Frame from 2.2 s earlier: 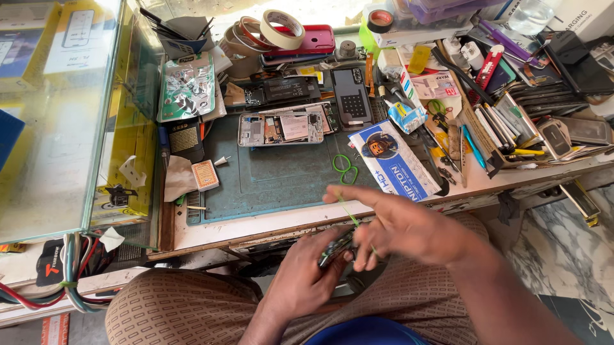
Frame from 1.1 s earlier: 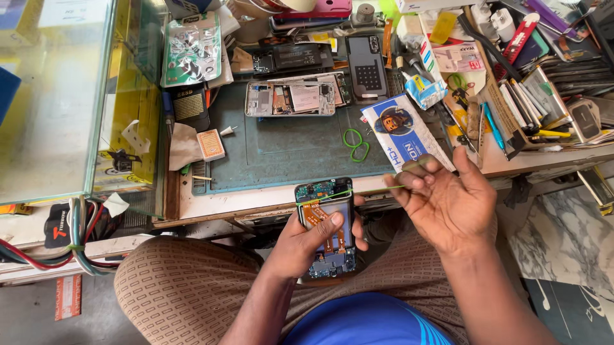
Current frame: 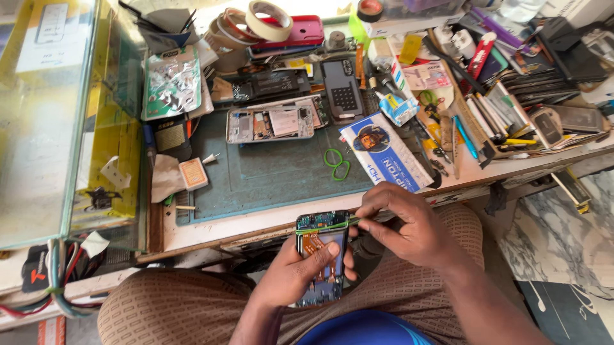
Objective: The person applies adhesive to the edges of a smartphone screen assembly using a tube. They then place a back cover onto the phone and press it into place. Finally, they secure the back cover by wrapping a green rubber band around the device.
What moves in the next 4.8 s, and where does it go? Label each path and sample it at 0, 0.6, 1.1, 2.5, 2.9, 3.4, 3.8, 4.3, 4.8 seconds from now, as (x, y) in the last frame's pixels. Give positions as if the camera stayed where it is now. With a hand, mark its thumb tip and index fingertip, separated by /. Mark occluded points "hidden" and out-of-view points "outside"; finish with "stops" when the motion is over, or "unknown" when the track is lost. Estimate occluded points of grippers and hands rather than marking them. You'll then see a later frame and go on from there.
opened smartphone: (321, 257) (326, 263) (331, 249) (328, 261) (335, 266) (333, 262) (355, 252) (354, 261) (351, 263)
green rubber band: (324, 228) (327, 227) hidden (326, 223) (332, 228) (330, 226) (359, 252) (357, 260) (355, 266)
left hand: (336, 246)/(351, 234) (338, 246)/(355, 239) (336, 254)/(334, 229) (339, 243)/(357, 234) (345, 248)/(359, 244) (343, 245)/(358, 238) (345, 277)/(355, 234) (339, 276)/(341, 245) (331, 280)/(335, 266)
right hand: (361, 225)/(360, 212) (359, 228)/(364, 217) (334, 249)/(322, 226) (369, 229)/(364, 218) (368, 234)/(366, 226) (369, 227)/(364, 220) (373, 255)/(367, 211) (375, 274)/(371, 251) (370, 277)/(371, 264)

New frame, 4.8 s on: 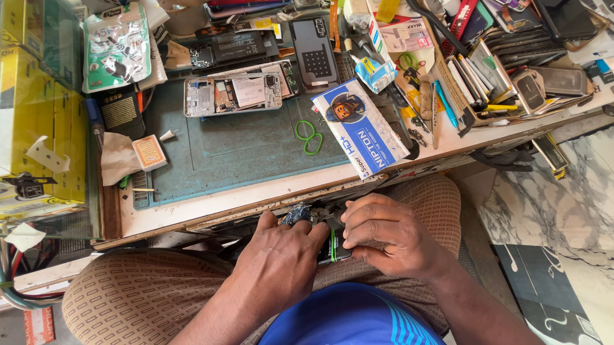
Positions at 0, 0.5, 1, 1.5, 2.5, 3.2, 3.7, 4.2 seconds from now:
opened smartphone: (328, 243) (333, 248) (312, 257) (327, 224) (265, 254) (274, 254) (278, 260) (273, 273)
green rubber band: (333, 245) (333, 248) (347, 274) (363, 245) (292, 283) (291, 286) (293, 294) (289, 311)
green rubber band: (313, 144) (313, 144) (313, 144) (313, 144) (313, 144) (313, 144) (287, 180) (288, 202)
green rubber band: (304, 129) (304, 129) (304, 129) (304, 129) (304, 129) (291, 113) stops
left hand: (308, 260)/(313, 247) (309, 252)/(311, 241) (339, 267)/(374, 219) (312, 302)/(206, 178) (257, 228)/(263, 187) (273, 225)/(285, 195) (273, 233)/(281, 186) (266, 250)/(303, 236)
right hand: (349, 256)/(349, 245) (354, 266)/(340, 218) (345, 254)/(336, 251) (363, 241)/(347, 230) (312, 143)/(306, 135) (298, 131)/(299, 122) (296, 178)/(296, 170) (299, 195)/(290, 190)

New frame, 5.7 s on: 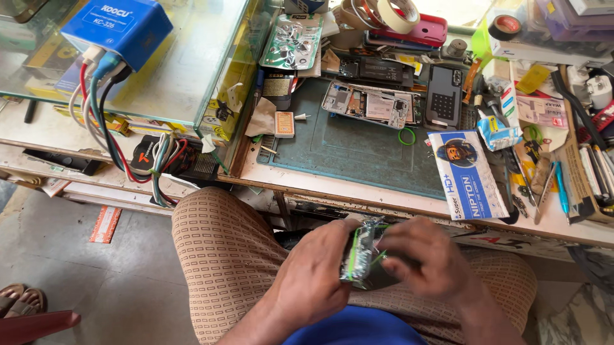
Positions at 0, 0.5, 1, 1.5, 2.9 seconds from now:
opened smartphone: (361, 253) (354, 267) (368, 254) (370, 257) (379, 234)
green rubber band: (351, 259) (336, 280) (348, 267) (345, 274) hidden
green rubber band: (378, 245) (407, 244) (370, 279) (413, 251) (382, 232)
left hand: (345, 268)/(357, 222) (364, 277)/(374, 253) (377, 270)/(380, 248) (392, 272)/(401, 253) (387, 246)/(392, 231)
right hand: (388, 265)/(388, 249) (533, 197)/(432, 185) (384, 325)/(384, 301) (541, 240)/(492, 244) (390, 261)/(402, 246)

